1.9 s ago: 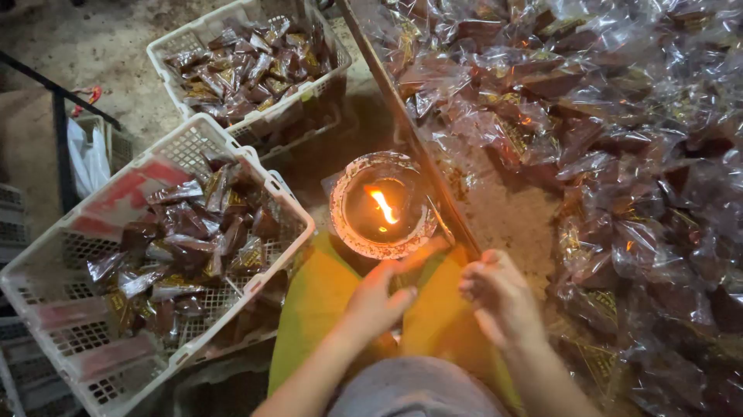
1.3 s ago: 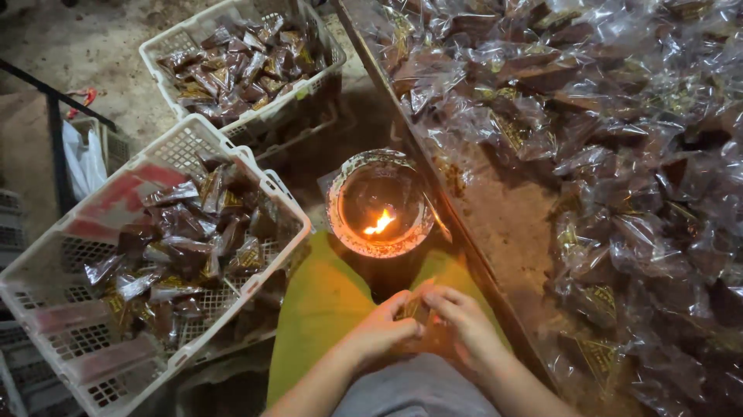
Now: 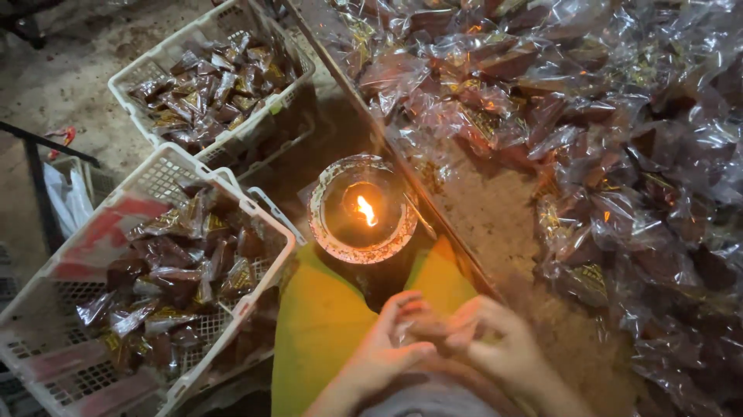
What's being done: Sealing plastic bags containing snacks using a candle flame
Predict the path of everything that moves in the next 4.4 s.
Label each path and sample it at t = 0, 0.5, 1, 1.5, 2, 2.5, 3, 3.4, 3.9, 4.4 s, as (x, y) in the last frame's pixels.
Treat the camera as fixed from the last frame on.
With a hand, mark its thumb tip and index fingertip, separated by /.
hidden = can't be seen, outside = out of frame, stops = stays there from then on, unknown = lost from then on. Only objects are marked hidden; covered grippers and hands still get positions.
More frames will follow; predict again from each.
brown snack in clear plastic bag: (425, 328) (411, 336) (399, 322) (383, 302) (394, 249) (386, 288) (182, 245) stops
brown snack in clear plastic bag: hidden hidden hidden hidden hidden (556, 272) (574, 283) (454, 303) (422, 314) (395, 296)
left hand: (432, 349)/(421, 297) (399, 327)/(388, 338) (419, 324)/(412, 310) (368, 278)/(379, 290) (356, 274)/(359, 270) (379, 299)/(380, 269) (212, 296)/(200, 282) (467, 362)/(451, 293) (407, 313)/(404, 326) (411, 312)/(405, 277)
right hand: (448, 338)/(456, 345) (437, 335)/(437, 273) (409, 316)/(415, 319) (404, 315)/(381, 284) (405, 262)/(387, 241) (404, 282)/(414, 289) (560, 298)/(587, 268) (465, 264)/(460, 267) (448, 296)/(450, 259) (420, 284)/(419, 273)

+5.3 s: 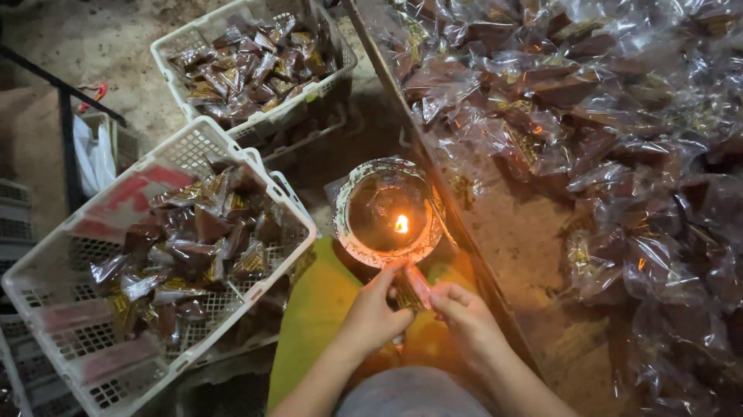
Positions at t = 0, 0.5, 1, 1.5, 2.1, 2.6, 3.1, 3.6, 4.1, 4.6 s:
brown snack in clear plastic bag: (411, 290) (207, 256) (194, 244) stops
brown snack in clear plastic bag: (590, 266) (596, 282) (562, 299) (488, 303) (463, 326) (459, 320) (458, 325) (413, 315) (414, 310) (406, 264)
left hand: (409, 312)/(410, 265) (266, 254)/(320, 247) (471, 332)/(475, 298) (467, 315)/(450, 261) (445, 298)/(452, 303) (442, 279)/(439, 282) (418, 283)/(424, 297) (385, 266)/(376, 240) (422, 310)/(421, 315) (417, 284)/(418, 291)
right hand: (433, 299)/(437, 304) (582, 321)/(609, 284) (592, 290)/(607, 279) (492, 331)/(498, 299) (473, 306)/(447, 310) (443, 337)/(441, 328) (523, 277)/(541, 273) (465, 303)/(445, 309) (417, 313)/(419, 281) (404, 243)/(408, 255)

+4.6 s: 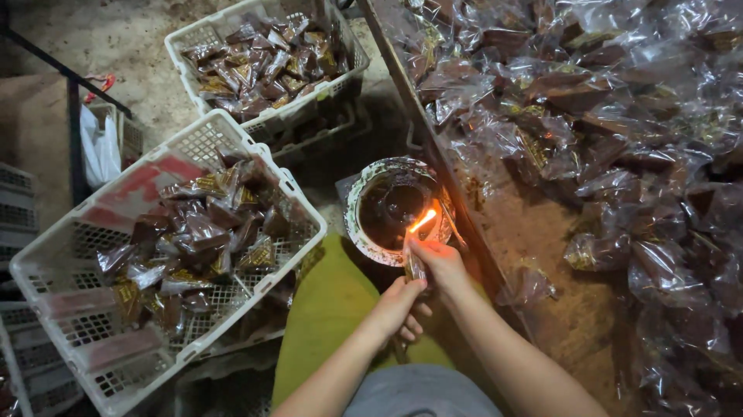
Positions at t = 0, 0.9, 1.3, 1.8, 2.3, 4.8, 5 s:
brown snack in clear plastic bag: (527, 287) (544, 285) (478, 312) (481, 324) (429, 310) hidden hidden
brown snack in clear plastic bag: (596, 250) (596, 250) (596, 250) (596, 250) (596, 250) (553, 268) (483, 298)
left hand: (423, 282)/(423, 290) (383, 278)/(384, 265) (479, 332)/(470, 315) (435, 297)/(433, 325) (395, 266)/(386, 290) outside (451, 300)/(435, 236)
right hand: (411, 242)/(414, 254) (530, 296)/(536, 291) (493, 330)/(497, 295) (564, 269)/(578, 265) (473, 316)/(450, 308) (563, 292)/(571, 273) (500, 334)/(509, 312)

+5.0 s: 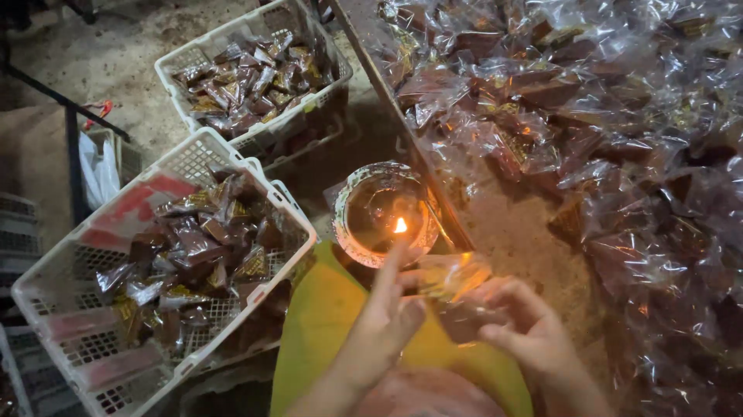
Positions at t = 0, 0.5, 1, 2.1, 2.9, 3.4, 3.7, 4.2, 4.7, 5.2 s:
brown snack in clear plastic bag: (455, 297) (424, 289) (458, 312) (411, 311) (387, 278) (263, 253) hidden hidden hidden hidden
brown snack in clear plastic bag: (570, 220) (570, 220) (570, 220) (570, 220) (570, 220) (570, 220) (534, 230) (417, 305) (389, 279) (392, 290)
left hand: (415, 301)/(408, 239) (404, 290)/(428, 268) (447, 346)/(451, 290) (430, 319)/(421, 301) (402, 298)/(386, 276) (293, 272)/(234, 247) (316, 268)/(316, 251) (419, 292)/(421, 298) (396, 283)/(378, 251) (424, 310)/(432, 304)
right hand: (482, 332)/(490, 309) (442, 320)/(467, 326) (468, 334)/(447, 306) (439, 310)/(438, 329) (399, 256)/(403, 262) (526, 221)/(526, 218) (523, 235)/(535, 224) (489, 258)/(496, 248) (435, 296)/(430, 310) (406, 297)/(402, 300)

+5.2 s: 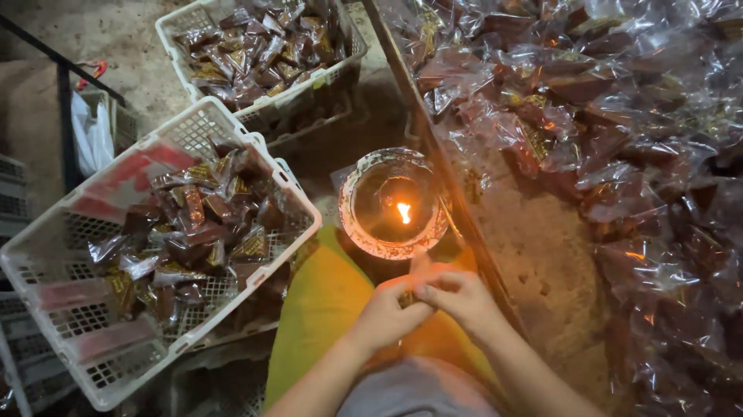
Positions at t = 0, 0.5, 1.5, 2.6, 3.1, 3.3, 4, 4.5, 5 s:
brown snack in clear plastic bag: (416, 284) (388, 254) (121, 239) stops
brown snack in clear plastic bag: hidden (548, 167) (555, 182) (482, 328) (457, 311) (445, 297) (412, 259) (409, 273) hidden
left hand: (433, 303)/(442, 297) (374, 256)/(362, 245) (386, 259)/(407, 261) (471, 341)/(473, 333) (420, 293)/(416, 296) (454, 327)/(445, 278) (423, 279)/(418, 280) (392, 282)/(395, 247) (287, 251)/(293, 240)
right hand: (417, 289)/(412, 291) (407, 252)/(411, 264) (558, 194)/(568, 159) (499, 259)/(500, 250) (488, 303)/(506, 322) (451, 290)/(443, 296) (406, 230)/(404, 239) (429, 243)/(426, 255) (546, 202)/(559, 185)

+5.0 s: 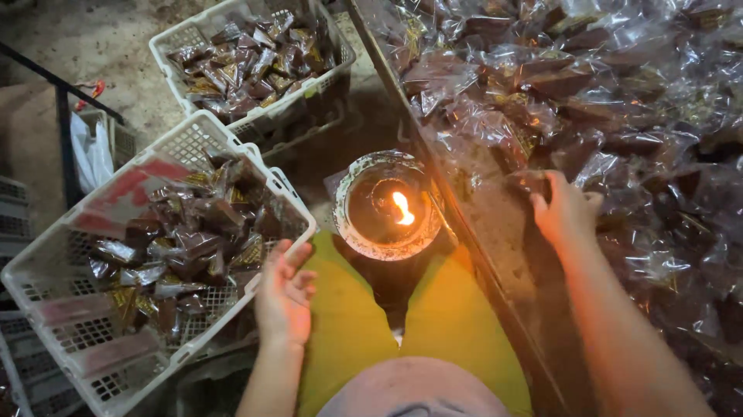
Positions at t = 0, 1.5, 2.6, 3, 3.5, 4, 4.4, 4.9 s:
brown snack in clear plastic bag: (534, 185) (448, 306) (406, 295) (419, 297) (394, 284) (415, 247) (407, 282) (387, 308)
left hand: (281, 256)/(287, 245) (404, 287)/(409, 295) (382, 264)/(386, 269) (411, 290)/(421, 283) (376, 256)/(370, 281) (365, 256)/(365, 271) (397, 284)/(421, 299) (386, 289)/(404, 279)
right hand: (535, 196)/(547, 179) (522, 255)/(537, 260) (447, 284)/(447, 297) (459, 291)/(468, 303) (412, 303)/(397, 272) (420, 250)/(417, 239) (414, 278)/(409, 278) (485, 237)/(463, 263)

